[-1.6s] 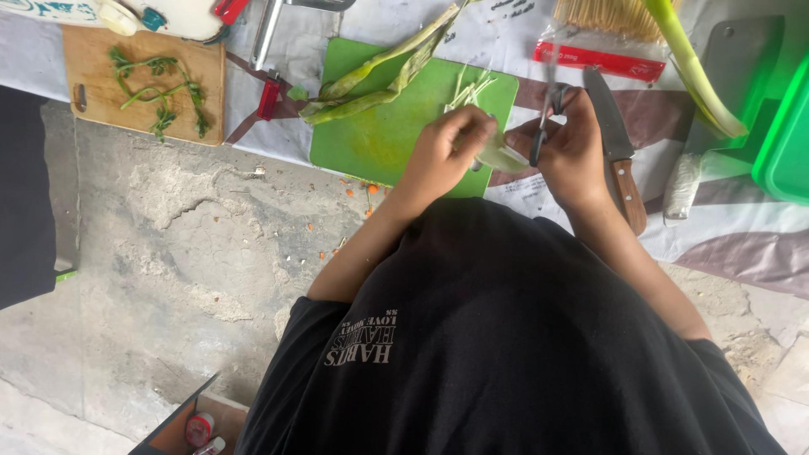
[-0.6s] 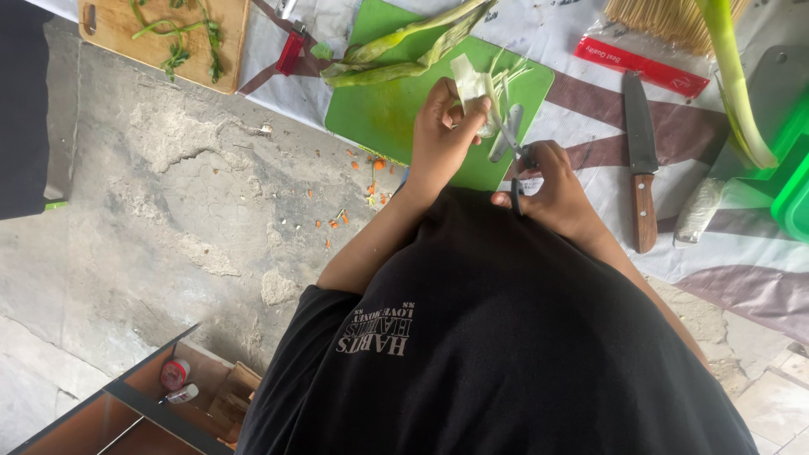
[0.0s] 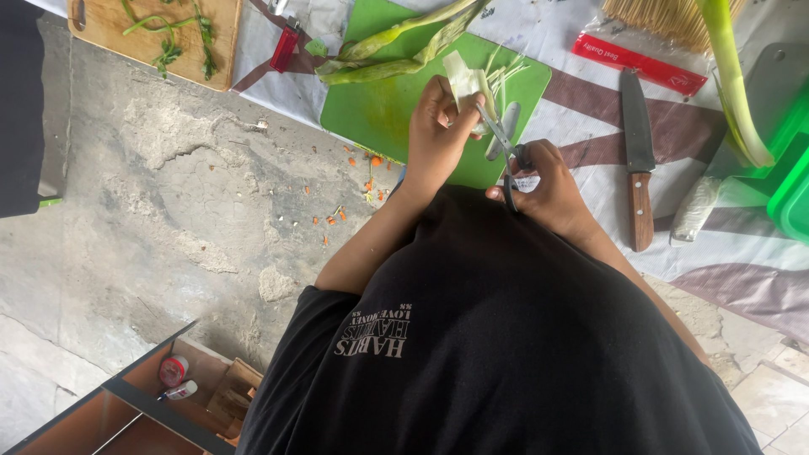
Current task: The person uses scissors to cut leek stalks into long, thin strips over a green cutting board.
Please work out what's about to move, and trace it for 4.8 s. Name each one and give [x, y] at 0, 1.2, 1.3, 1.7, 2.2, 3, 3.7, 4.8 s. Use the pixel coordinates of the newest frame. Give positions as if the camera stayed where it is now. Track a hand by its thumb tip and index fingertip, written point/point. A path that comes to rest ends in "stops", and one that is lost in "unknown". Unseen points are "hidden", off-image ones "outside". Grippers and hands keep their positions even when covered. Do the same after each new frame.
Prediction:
pale leek sheath piece: [466, 86] [467, 89] [467, 90] [469, 90] [480, 99] [468, 92] [464, 94] [478, 102]
left hand: [481, 99]/[468, 104] [480, 100]/[473, 98] [483, 101]/[475, 101] [483, 103]/[476, 103] [493, 115]/[480, 117] [478, 102]/[476, 100] [478, 102]/[474, 104] [486, 108]/[486, 115]
right hand: [487, 197]/[515, 169] [493, 195]/[517, 180] [491, 196]/[517, 177] [496, 190]/[521, 180] [498, 184]/[519, 181] [500, 181]/[510, 178] [492, 189]/[520, 175] [500, 176]/[519, 186]

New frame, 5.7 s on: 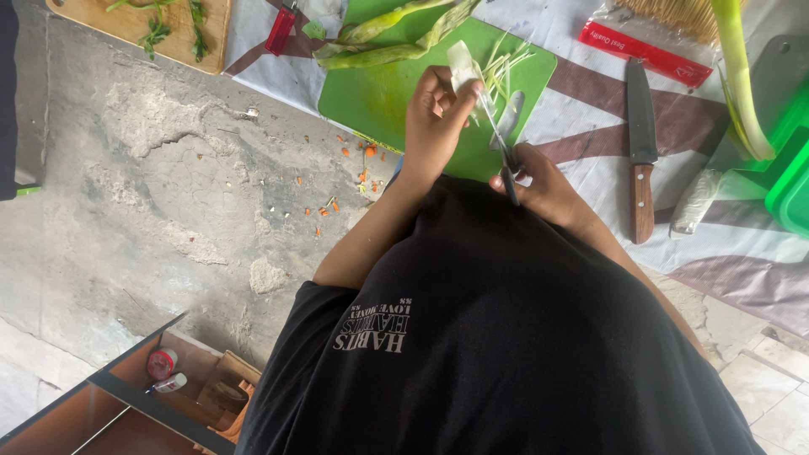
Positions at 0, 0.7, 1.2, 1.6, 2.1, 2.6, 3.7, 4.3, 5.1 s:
black-handled scissors: [502, 147] [508, 143] [510, 145] [509, 143] [496, 150] [500, 150] [508, 149] [512, 140] [515, 96]
pale leek sheath piece: [465, 73] [476, 88] [487, 98] [473, 80] [459, 73] [464, 72] [481, 85] [497, 103] [479, 131]
left hand: [478, 87]/[466, 84] [481, 94]/[463, 110] [492, 100]/[477, 115] [473, 84]/[478, 85] [460, 78]/[459, 73] [468, 84]/[461, 65] [487, 102]/[474, 60] [501, 136]/[493, 75] [484, 148]/[475, 104]
right hand: [490, 184]/[503, 172] [494, 174]/[508, 173] [495, 169]/[506, 170] [496, 170]/[505, 170] [487, 184]/[495, 170] [489, 180]/[502, 182] [494, 169]/[499, 165] [502, 165]/[505, 165] [530, 122]/[501, 150]

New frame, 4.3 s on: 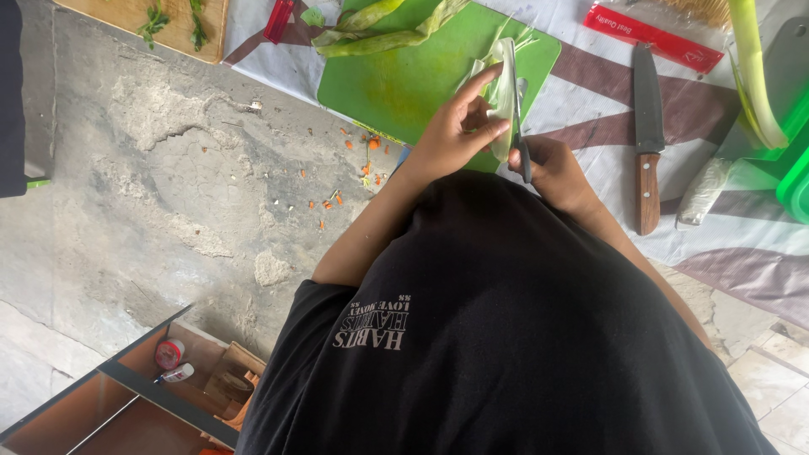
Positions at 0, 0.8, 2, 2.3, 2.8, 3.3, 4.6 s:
black-handled scissors: [520, 133] [523, 87] [508, 146] [508, 146] [510, 147] [511, 146] [514, 140]
pale leek sheath piece: [504, 95] [486, 124] [460, 70] [462, 73] [460, 74] [469, 78] [495, 99]
left hand: [508, 129]/[501, 66] [491, 141]/[481, 96] [471, 95]/[454, 49] [472, 97]/[459, 53] [471, 95]/[458, 54] [481, 101]/[472, 60] [506, 137]/[497, 71]
right hand: [508, 159]/[512, 159] [538, 114]/[508, 143] [496, 180]/[513, 165] [495, 180]/[513, 169] [499, 180]/[519, 175] [498, 181]/[517, 174] [500, 171]/[510, 160]

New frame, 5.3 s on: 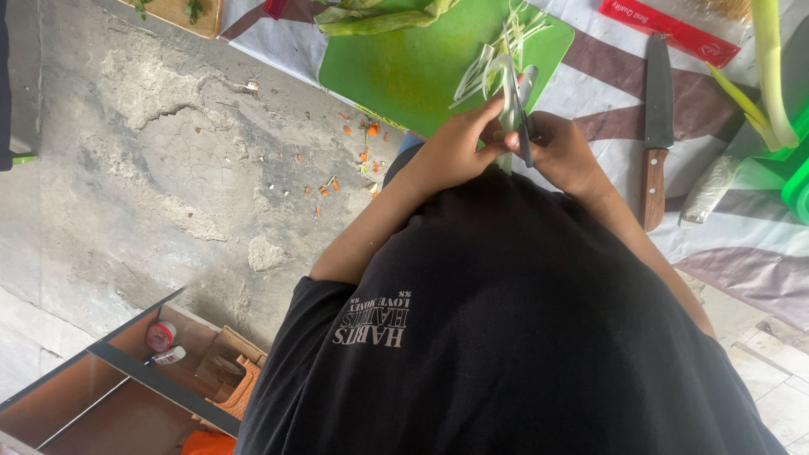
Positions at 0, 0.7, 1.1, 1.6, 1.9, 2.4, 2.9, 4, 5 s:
black-handled scissors: [522, 118] [549, 66] [557, 68] [564, 85] [516, 77] [572, 35] [660, 45] [527, 126] [520, 134]
pale leek sheath piece: [508, 111] [478, 135] [414, 135] [450, 153] [462, 140] [440, 93] [468, 80] [482, 56] [481, 58]
left hand: [510, 149]/[517, 82] [469, 165]/[480, 113] [410, 160]/[417, 127] [450, 176]/[479, 138] [463, 161]/[490, 125] [448, 115]/[451, 69] [476, 99]/[473, 64] [490, 83]/[487, 37] [491, 85]/[486, 41]
right hand: [504, 140]/[519, 146] [560, 94]/[534, 126] [582, 96]/[535, 128] [519, 129]/[546, 65] [487, 131]/[493, 67] [529, 65]/[561, 49] [676, 31]/[622, 24] [513, 183]/[531, 142] [506, 188]/[528, 160]

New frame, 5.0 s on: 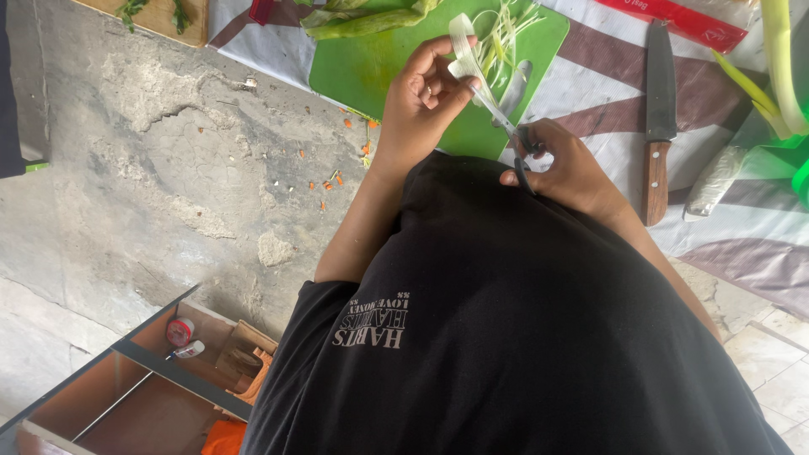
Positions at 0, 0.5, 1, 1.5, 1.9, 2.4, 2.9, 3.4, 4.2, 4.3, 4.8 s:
black-handled scissors: [512, 131] [518, 135] [519, 140] [575, 84] [575, 49] [553, 48] [531, 52] [513, 134] [507, 141] [507, 141] [509, 148]
pale leek sheath piece: [465, 59] [462, 58] [459, 60] [494, 101] [484, 140] [364, 165] [455, 94] [459, 71] stops
left hand: [477, 85]/[469, 41] [474, 85]/[464, 38] [475, 88]/[466, 36] [498, 127]/[499, 60] [477, 163]/[495, 102] [356, 196]/[374, 130] [463, 123]/[453, 64] [468, 98]/[449, 44] [466, 102]/[453, 41] stops
right hand: [500, 187]/[522, 157] [504, 179]/[520, 152] [507, 174]/[530, 169] [523, 134]/[551, 103] [544, 84]/[577, 50] [539, 77]/[570, 51] [511, 92]/[548, 65] [506, 185]/[523, 159] [500, 187]/[517, 167] [501, 185]/[517, 169] [502, 185]/[515, 176]

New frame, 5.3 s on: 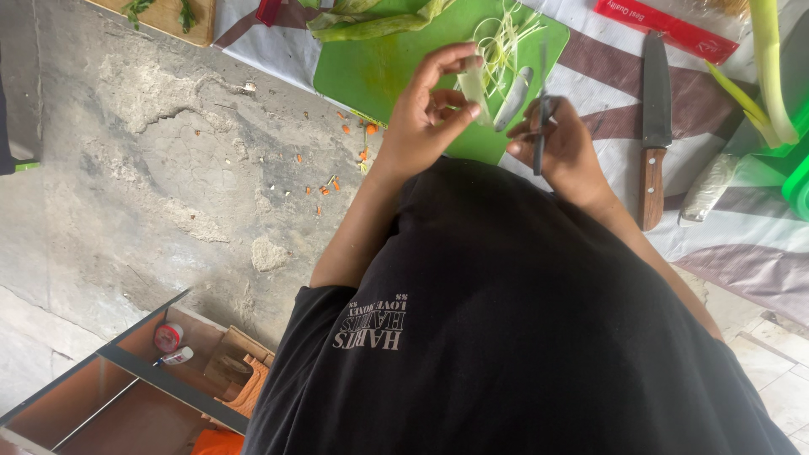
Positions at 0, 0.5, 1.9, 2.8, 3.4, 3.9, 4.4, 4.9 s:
black-handled scissors: [544, 107] [575, 61] [597, 60] [600, 53] [557, 80] [575, 62] [569, 65] [544, 148]
pale leek sheath piece: [474, 88] [478, 137] [511, 99] [480, 84] [504, 104] [505, 110] [509, 108] [482, 93]
left hand: [477, 110]/[471, 46] [468, 147]/[482, 78] [504, 101]/[522, 93] [478, 77]/[491, 106] [502, 106]/[501, 100] [500, 112]/[499, 106] [507, 112]/[508, 112] [470, 106]/[467, 98]
right hand: [510, 147]/[531, 119] [541, 93]/[578, 66] [544, 99]/[578, 88] [527, 101]/[567, 81] [511, 112]/[552, 76] [516, 116]/[553, 86] [517, 118]/[548, 95] [540, 195]/[544, 188]

